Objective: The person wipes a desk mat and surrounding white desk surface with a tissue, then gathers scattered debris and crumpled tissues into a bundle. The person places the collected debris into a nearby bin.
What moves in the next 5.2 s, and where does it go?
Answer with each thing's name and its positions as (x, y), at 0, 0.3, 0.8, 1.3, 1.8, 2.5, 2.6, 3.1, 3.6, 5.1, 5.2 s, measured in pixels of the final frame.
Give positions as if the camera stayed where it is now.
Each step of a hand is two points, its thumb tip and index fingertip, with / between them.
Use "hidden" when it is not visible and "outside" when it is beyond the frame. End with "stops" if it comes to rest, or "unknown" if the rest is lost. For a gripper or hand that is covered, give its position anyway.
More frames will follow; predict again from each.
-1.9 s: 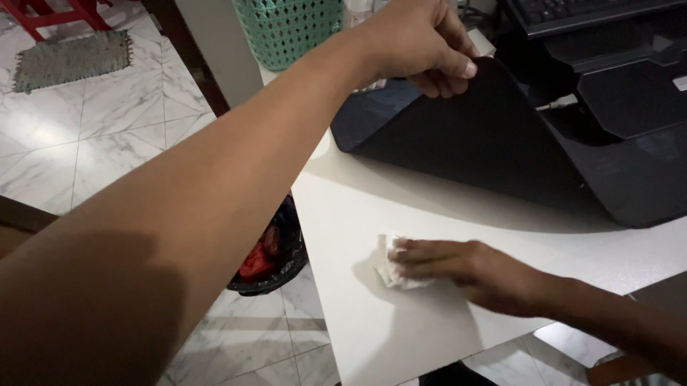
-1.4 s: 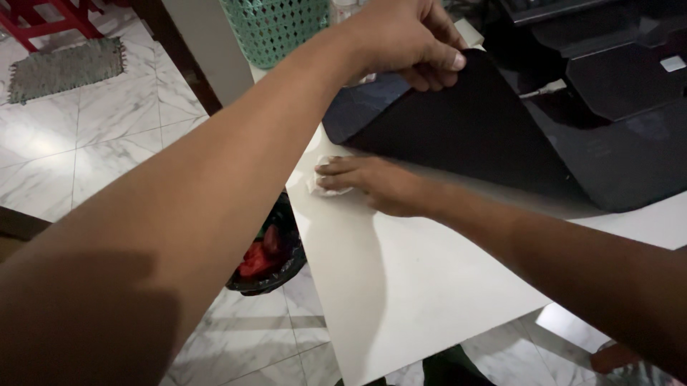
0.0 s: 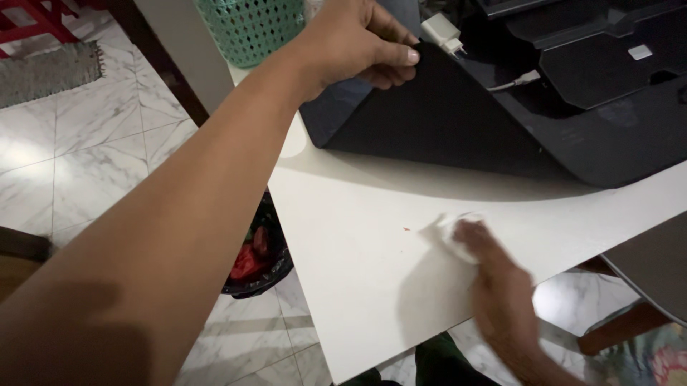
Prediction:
black desk mat: (505, 118) (502, 119) (494, 120) (482, 121) (478, 122) (475, 117) (473, 116) (468, 118) (479, 127) (538, 153) (539, 152)
large stained white tissue: (456, 234) (431, 235) (443, 243) (364, 235) (358, 256) (370, 178) (366, 179) (353, 241) (413, 265) (451, 253) (450, 255)
left hand: (411, 54)/(410, 48) (409, 53)/(409, 48) (403, 60)/(401, 54) (400, 62)/(398, 57) (398, 66)/(397, 60) (402, 44)/(404, 38) (403, 47)/(404, 40) (398, 60)/(398, 52) (396, 89)/(394, 80) (396, 169)/(395, 158) (394, 169)/(394, 159)
right hand: (487, 267)/(457, 232) (449, 262)/(429, 229) (448, 274)/(447, 235) (372, 251)/(364, 245) (395, 269)/(362, 249) (383, 178)/(369, 168) (379, 180)/(366, 174) (365, 246)/(351, 237) (454, 277)/(416, 270) (471, 275)/(453, 262) (471, 277)/(451, 264)

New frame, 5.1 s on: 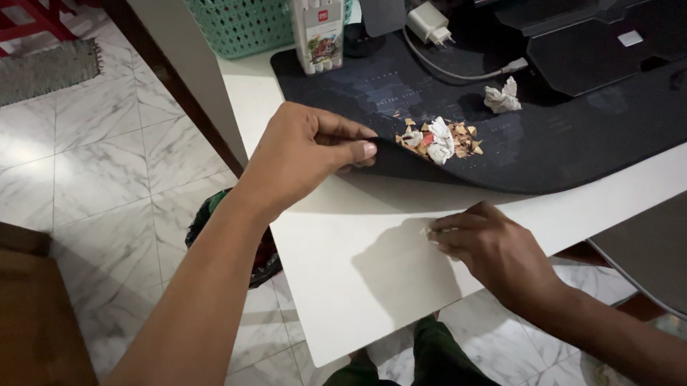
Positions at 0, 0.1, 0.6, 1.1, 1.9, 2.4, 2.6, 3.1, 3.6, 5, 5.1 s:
black desk mat: (499, 129) (500, 128) (501, 131) (488, 135) (499, 156) stops
large stained white tissue: (433, 233) (431, 235) (412, 273) (504, 198) (464, 87) (453, 95) (460, 94) (437, 101) (439, 102) (455, 95) (445, 90)
left hand: (370, 149)/(371, 139) (369, 149)/(370, 140) (365, 159)/(369, 149) (353, 232)/(358, 224) (450, 92)/(448, 76) (429, 74)/(421, 74) (449, 79)/(444, 73) (410, 77)/(401, 84) (421, 71)/(412, 86) (418, 88)/(417, 86) (404, 91)/(394, 79)
right hand: (451, 253)/(435, 241) (451, 255)/(432, 243) (425, 288)/(410, 274) (512, 180)/(494, 203) (487, 100)/(497, 75) (486, 112)/(494, 68) (472, 109)/(479, 68) (498, 115)/(492, 104) (466, 115)/(474, 93) (481, 98)/(481, 97) (478, 93)/(475, 98)

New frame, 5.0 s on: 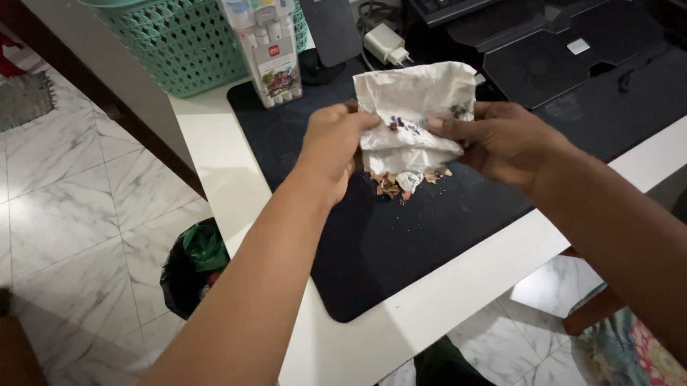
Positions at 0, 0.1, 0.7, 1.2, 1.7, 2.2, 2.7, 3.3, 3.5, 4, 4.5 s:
large stained white tissue: (413, 118) (403, 114) (320, 135) (317, 136) (317, 135) (306, 138) (314, 127) stops
small crumpled tissue ball: hidden hidden (462, 114) (465, 102) (346, 98) (321, 127) (315, 126) (308, 125) stops
crumpled white tissue scrap: (410, 180) (410, 180) (410, 180) (410, 180) (410, 180) (410, 180) (410, 180) (410, 180) (410, 180) (418, 165) (437, 139)
left hand: (376, 114)/(376, 110) (363, 118)/(353, 105) (310, 138)/(297, 122) (294, 143)/(304, 138) (277, 129)/(300, 109) (263, 119)/(278, 109) (303, 112)/(315, 98) (386, 120)/(400, 118) (406, 116)/(418, 110) (404, 149)/(417, 144) (422, 128)/(421, 122)
right hand: (438, 119)/(440, 115) (435, 115)/(434, 117) (466, 133)/(467, 95) (469, 115)/(478, 97) (354, 104)/(356, 88) (323, 128)/(324, 116) (384, 66)/(409, 86) (445, 117)/(464, 130) (446, 114)/(460, 129) (446, 133)/(455, 132) (439, 134)/(435, 130)

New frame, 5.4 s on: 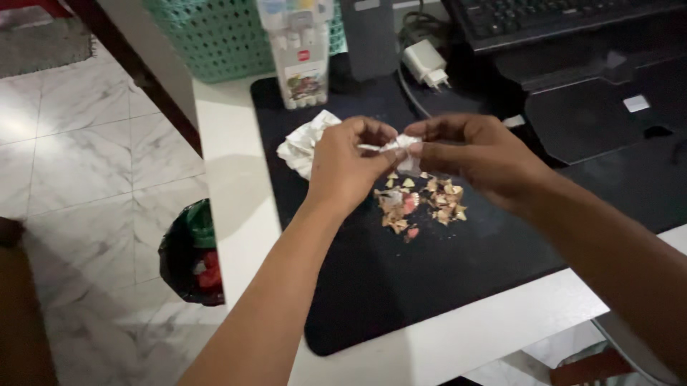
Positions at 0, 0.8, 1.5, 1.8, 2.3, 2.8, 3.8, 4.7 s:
large stained white tissue: (305, 145) (327, 155) (357, 138) (388, 136) (398, 137) (393, 139) stops
crumpled white tissue scrap: (403, 150) (334, 152) (363, 129) (398, 125) (435, 116) (466, 166) (457, 217) (395, 264)
left hand: (401, 153)/(392, 139) (312, 153)/(305, 138) (355, 136)/(352, 112) (386, 129)/(387, 109) (385, 113)/(376, 114) (357, 140)/(358, 133) (327, 159)/(333, 153) (322, 159)/(329, 154)
right hand: (420, 148)/(414, 138) (337, 162)/(338, 143) (366, 146)/(373, 130) (398, 140)/(407, 123) (449, 110)/(450, 101) (468, 167)/(475, 163) (467, 217)/(479, 208) (402, 276)/(397, 262)

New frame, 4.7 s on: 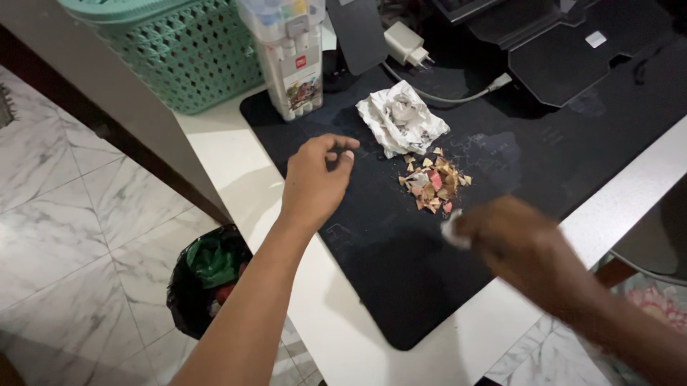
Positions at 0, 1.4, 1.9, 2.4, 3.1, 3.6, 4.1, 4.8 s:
large stained white tissue: (403, 120) (403, 106) (424, 108) (424, 108) (424, 108) (424, 108) (424, 108) (411, 107)
crumpled white tissue scrap: (455, 229) (415, 99) hidden hidden hidden hidden hidden hidden
left hand: (349, 152)/(352, 145) (386, 133)/(374, 117) (408, 177)/(406, 154) (414, 183)/(412, 173) (430, 101)/(423, 93) (393, 89)/(392, 77) (386, 88)/(394, 68) (372, 117)/(368, 127)
right hand: (463, 240)/(454, 228) (419, 97)/(428, 88) (446, 167)/(450, 148) (439, 182)/(436, 167) (455, 109)/(449, 101) (423, 98)/(417, 84) (430, 85)/(421, 69) (432, 108)/(436, 105)

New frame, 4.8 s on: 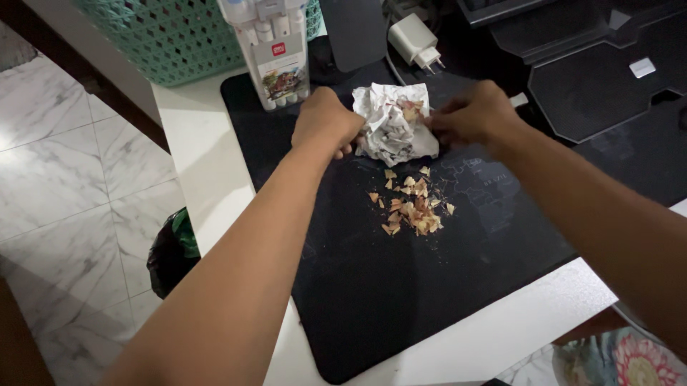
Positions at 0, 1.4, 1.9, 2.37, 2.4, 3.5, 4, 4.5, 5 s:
large stained white tissue: (394, 124) (493, 146) (511, 159) (511, 166) stops
pile of pencil shavings: (412, 204) (412, 204) (412, 204) (421, 215) stops
left hand: (359, 124)/(353, 134) (454, 128)/(438, 102) (467, 132)/(462, 136) (402, 217)/(408, 207) (400, 216)/(407, 209) (497, 163)/(503, 154) (530, 131)/(532, 127) (518, 127)/(528, 117) (471, 107)/(477, 101)
right hand: (432, 124)/(439, 121) (526, 156)/(525, 164) (547, 176)/(551, 183) (420, 238)/(440, 203) (419, 239)/(437, 204) (513, 185)/(515, 172) (553, 151)/(554, 141) (546, 157)/(549, 141) (559, 141)/(558, 126)

